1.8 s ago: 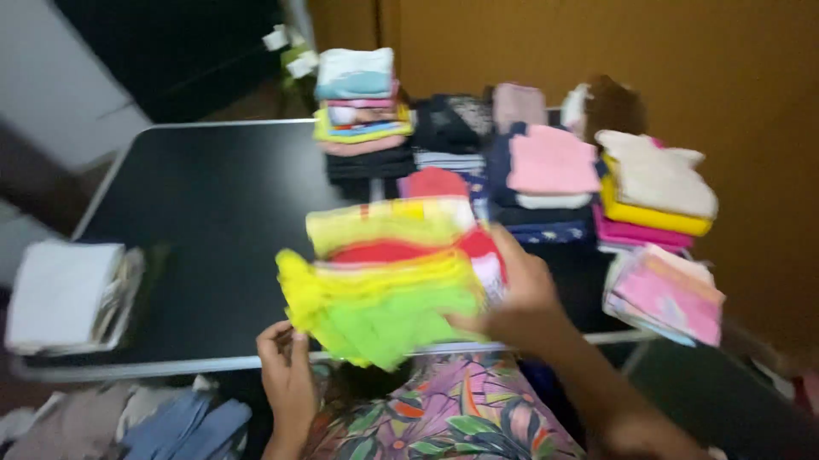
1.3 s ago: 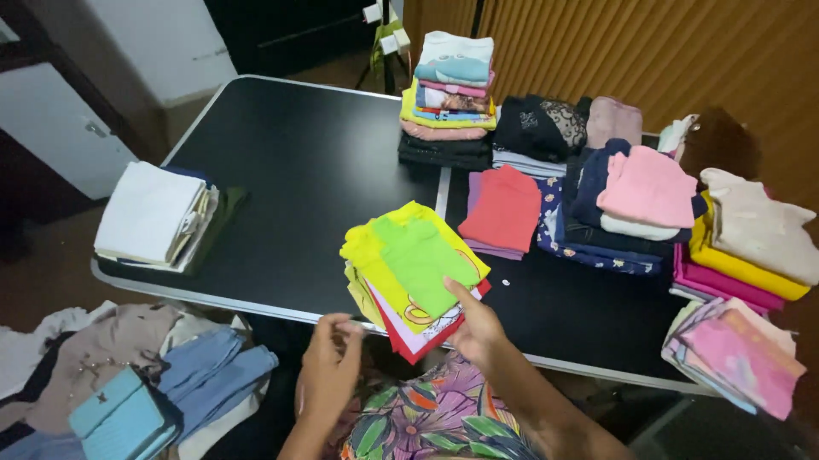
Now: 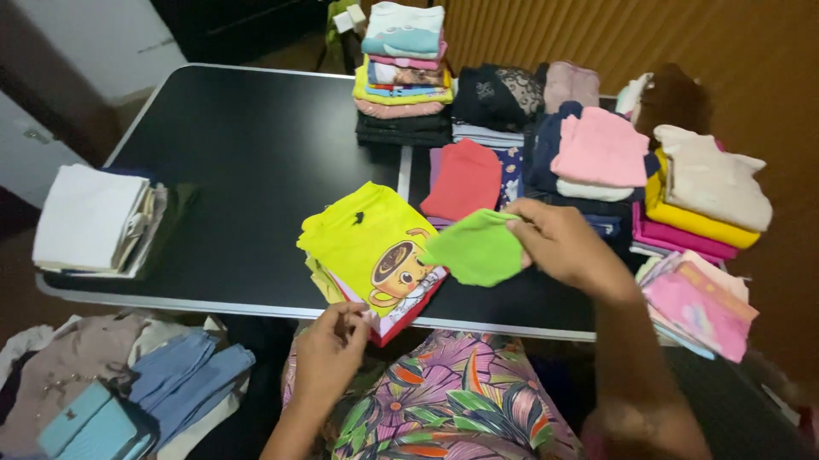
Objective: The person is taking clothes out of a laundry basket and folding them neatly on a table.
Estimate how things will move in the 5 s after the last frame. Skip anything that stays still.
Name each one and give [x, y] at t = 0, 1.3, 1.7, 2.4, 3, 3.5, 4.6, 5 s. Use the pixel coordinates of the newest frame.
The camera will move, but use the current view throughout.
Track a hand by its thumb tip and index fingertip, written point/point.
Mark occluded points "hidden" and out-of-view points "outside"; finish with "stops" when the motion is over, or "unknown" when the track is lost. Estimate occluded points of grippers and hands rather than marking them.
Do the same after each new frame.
neon green tank top: [479, 248] [551, 292] stops
bright yellow shirt with cartoon cup print: [369, 245] [363, 215] [271, 175] [249, 261] [192, 280] stops
lilac shirt with cat print: [390, 317] [390, 317] [352, 269] [345, 272] [325, 277] [201, 235] [217, 237] [228, 242]
left hand: [371, 323]/[363, 312] [336, 241]/[325, 217] [210, 156]/[207, 136] [220, 346]/[240, 309] [362, 306]/[389, 326] [198, 233]/[202, 232] [259, 256]/[232, 234] [283, 265]/[256, 238]
right hand: [511, 222]/[500, 229] [440, 270]/[447, 257] [434, 287]/[444, 272] [441, 281]/[466, 279] [410, 254]/[406, 253] [286, 224]/[295, 221] [287, 249]/[290, 235] [404, 330]/[381, 271]

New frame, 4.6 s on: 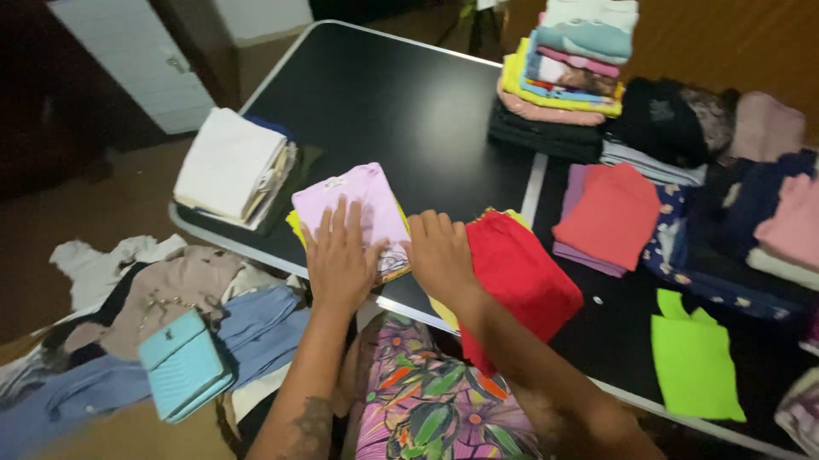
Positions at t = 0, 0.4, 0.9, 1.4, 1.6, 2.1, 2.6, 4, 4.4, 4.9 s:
lilac shirt with cat print: [352, 215] [353, 219] [354, 233] stops
red garment with patterned yellow trim: [518, 279] [518, 279] [525, 275] [523, 298] [527, 273] [597, 189] [483, 172] stops
olive-yellow Powerpuff Girls shirt: [439, 291] [439, 291] [439, 291] [439, 291] [439, 291] [439, 291] [439, 291] [487, 284] [485, 279] [485, 258]
left hand: [381, 241]/[357, 210] [400, 255]/[377, 219] [419, 283]/[389, 275] [489, 354]/[482, 355] [498, 349]/[493, 363] [496, 355]/[491, 374] [495, 349]/[482, 371] [480, 353]/[475, 350] [495, 358]/[478, 351] [491, 353]/[486, 362]
right hand: [407, 240]/[414, 226] [519, 364]/[508, 293] [535, 295]/[536, 304] [523, 342]/[500, 297] [541, 306]/[524, 300] [618, 132]/[594, 152] [530, 178]/[527, 176] [505, 364]/[491, 312] [506, 338]/[493, 312] [526, 293]/[522, 284]

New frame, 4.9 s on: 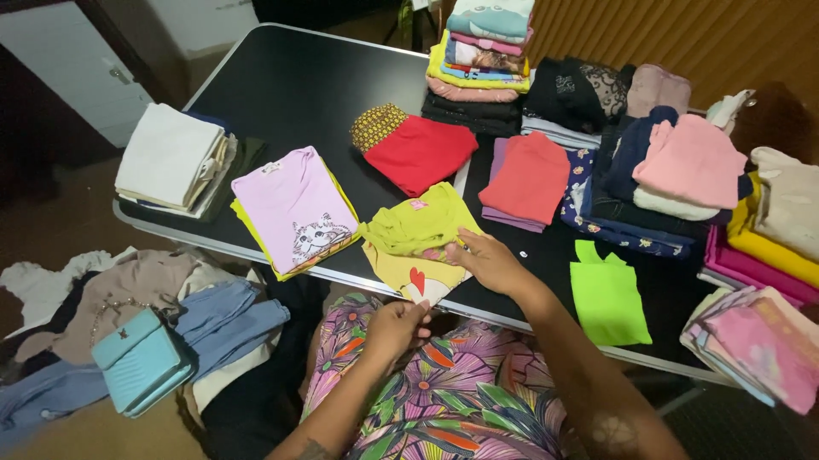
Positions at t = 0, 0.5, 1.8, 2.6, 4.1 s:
lilac shirt with cat print: [294, 207] [294, 207] [294, 207] [294, 207] [191, 164]
olive-yellow Powerpuff Girls shirt: [420, 222] [424, 231] [437, 264] [391, 259] [326, 193]
left hand: [428, 305]/[427, 316] [428, 301]/[423, 294] [421, 269]/[408, 286] [358, 249]/[357, 246] [152, 162]/[153, 165]
right hand: [452, 246]/[454, 243] [441, 297]/[423, 263] [474, 269]/[490, 261] [451, 271]/[455, 249] [392, 212]/[387, 164]

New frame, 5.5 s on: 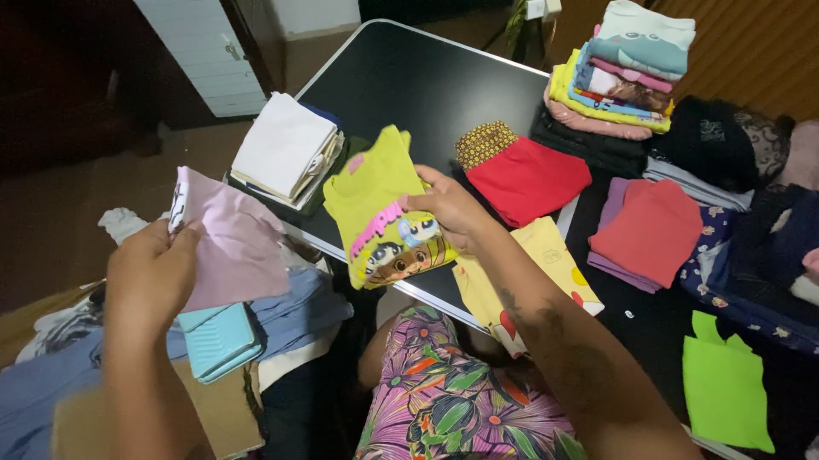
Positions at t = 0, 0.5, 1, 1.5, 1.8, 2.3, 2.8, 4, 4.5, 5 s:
lilac shirt with cat print: [228, 240] [231, 224] [387, 222] [396, 210] [392, 205] [393, 211] [395, 207] [406, 214] [399, 212] [400, 185]
olive-yellow Powerpuff Girls shirt: [384, 207] [397, 222] [348, 207] [348, 207] [348, 207] [348, 207] [348, 207] [348, 207] [346, 211] [354, 173]
pale yellow top with red hearts: [537, 275] [537, 275] [537, 275] [537, 275] [537, 275] [537, 275] [537, 275] [554, 311] stops
left hand: [192, 226]/[192, 260] [194, 211]/[195, 246] [352, 256]/[360, 231] [396, 255]/[379, 235] [376, 233]/[360, 242] [363, 204]/[354, 217] [372, 204]/[343, 201] [470, 265]/[454, 251] [392, 230]/[351, 243] [385, 201]/[336, 194]
right hand: [400, 202]/[396, 180] [432, 218]/[448, 196] [389, 185]/[371, 212] [418, 192]/[428, 194] [410, 172]/[418, 179] [417, 182]/[426, 192] [422, 202]/[437, 197] [579, 333]/[614, 311] [581, 321]/[613, 308] [590, 317]/[613, 309]

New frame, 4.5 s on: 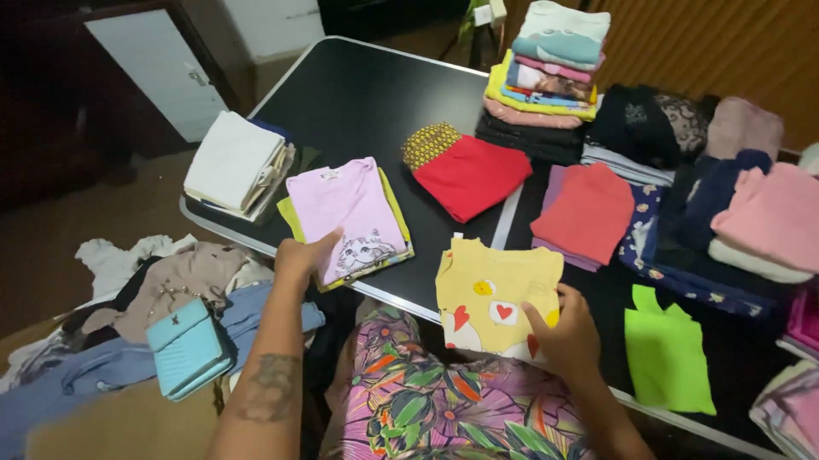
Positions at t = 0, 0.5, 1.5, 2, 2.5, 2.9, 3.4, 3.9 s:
lilac shirt with cat print: [347, 217] [349, 192] stops
olive-yellow Powerpuff Girls shirt: [292, 220] [302, 182] [378, 221] stops
pale yellow top with red hearts: [499, 300] [497, 299] [466, 311] [496, 310] [506, 318] [507, 323] [491, 320] [500, 317]
left hand: [339, 234]/[303, 251] [334, 207]/[287, 205] [457, 306]/[457, 291] [474, 287]/[496, 285] [465, 285]/[460, 279] [494, 290]/[490, 279] [454, 309]/[458, 303] [478, 289]/[467, 279]
right hand: [524, 306]/[556, 292] [533, 302]/[557, 292] [478, 350]/[499, 316] [526, 301]/[517, 295] [540, 324]/[573, 306] [543, 325]/[564, 305] [544, 330]/[547, 317] [541, 310]/[556, 293]

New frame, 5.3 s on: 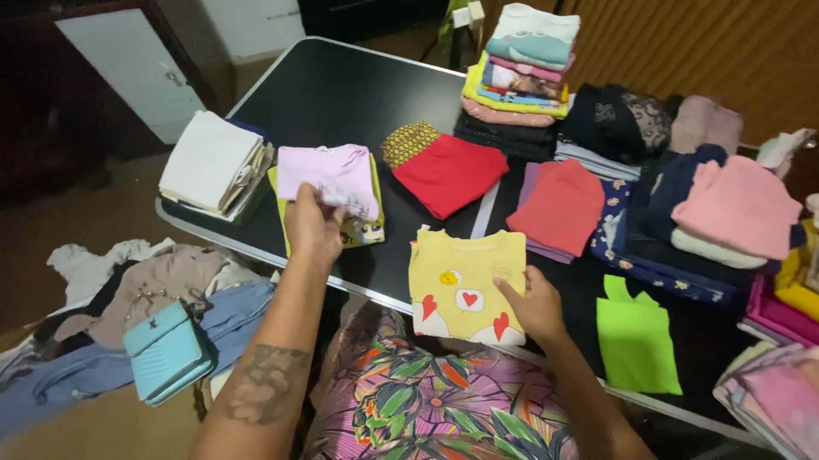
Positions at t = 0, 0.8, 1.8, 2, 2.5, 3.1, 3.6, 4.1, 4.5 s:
lilac shirt with cat print: [328, 179] [472, 265] [467, 278] [468, 279] [388, 198] [322, 183] [326, 197] [319, 191] [319, 191]
pale yellow top with red hearts: [467, 286] [502, 329] [516, 289] [520, 292] [453, 192] [369, 159] [377, 175] [376, 188] [376, 188]
left hand: [322, 184]/[315, 187] [452, 298]/[456, 301] [440, 325]/[439, 355] [447, 313]/[420, 331] [354, 254]/[329, 227] [280, 172]/[283, 196] [292, 197]/[281, 211] [421, 261]/[410, 237] [502, 280]/[494, 244]
right hand: [492, 282]/[509, 281] [508, 279]/[515, 287] [508, 274]/[513, 284] [505, 278]/[509, 280] [402, 225]/[438, 188] [355, 168]/[368, 178] [366, 187]/[381, 191] [570, 290]/[570, 278] [622, 333]/[639, 333]

